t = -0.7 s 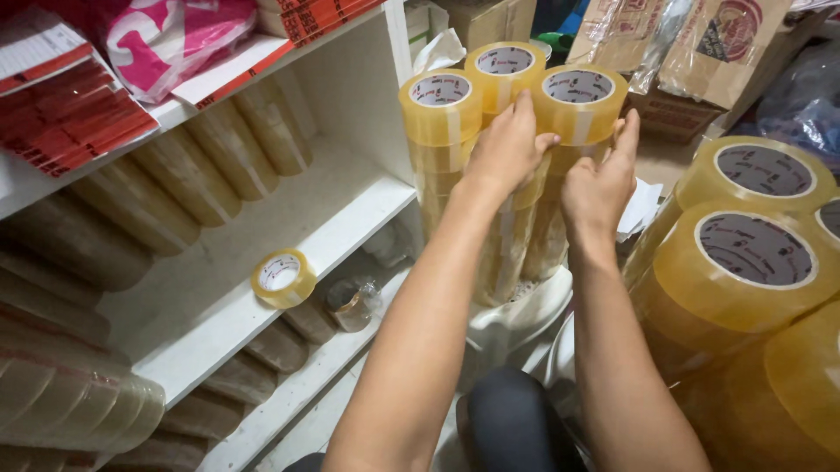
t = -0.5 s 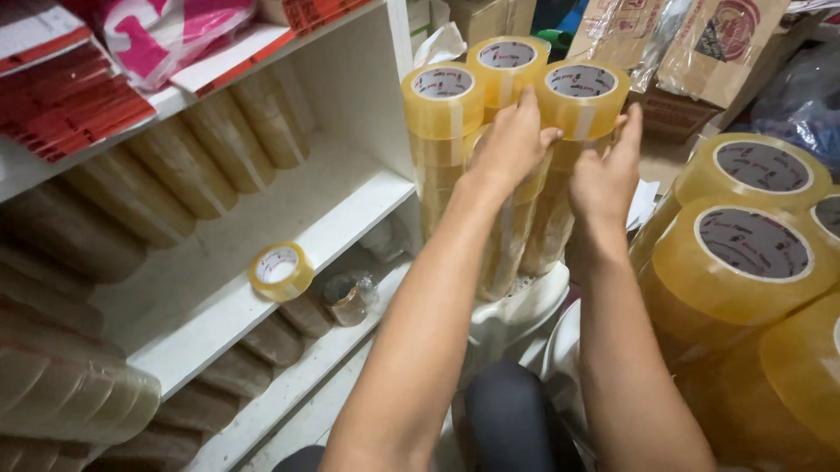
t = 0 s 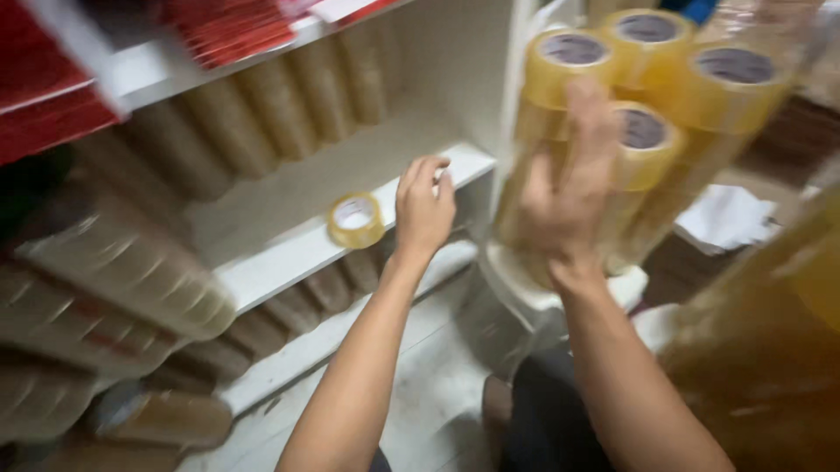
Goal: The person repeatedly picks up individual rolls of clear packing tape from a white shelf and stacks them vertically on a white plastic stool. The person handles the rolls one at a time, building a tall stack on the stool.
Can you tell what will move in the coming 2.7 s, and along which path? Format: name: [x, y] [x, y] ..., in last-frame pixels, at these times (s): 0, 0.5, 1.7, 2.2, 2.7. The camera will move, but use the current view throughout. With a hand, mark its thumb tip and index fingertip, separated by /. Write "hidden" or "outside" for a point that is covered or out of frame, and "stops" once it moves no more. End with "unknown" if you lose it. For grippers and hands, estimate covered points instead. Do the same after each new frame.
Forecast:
roll of clear yellowish packing tape: [356, 220] [350, 222] [562, 65] [662, 95] [653, 106]
left hand: [443, 176]/[449, 165] [357, 238]/[320, 220] [561, 127]/[482, 56] [658, 135]/[606, 65] [647, 135]/[599, 72]
right hand: [554, 152]/[577, 87] [374, 243]/[385, 210] [607, 120]/[627, 55] [682, 143]/[733, 83] [674, 166]/[719, 106]

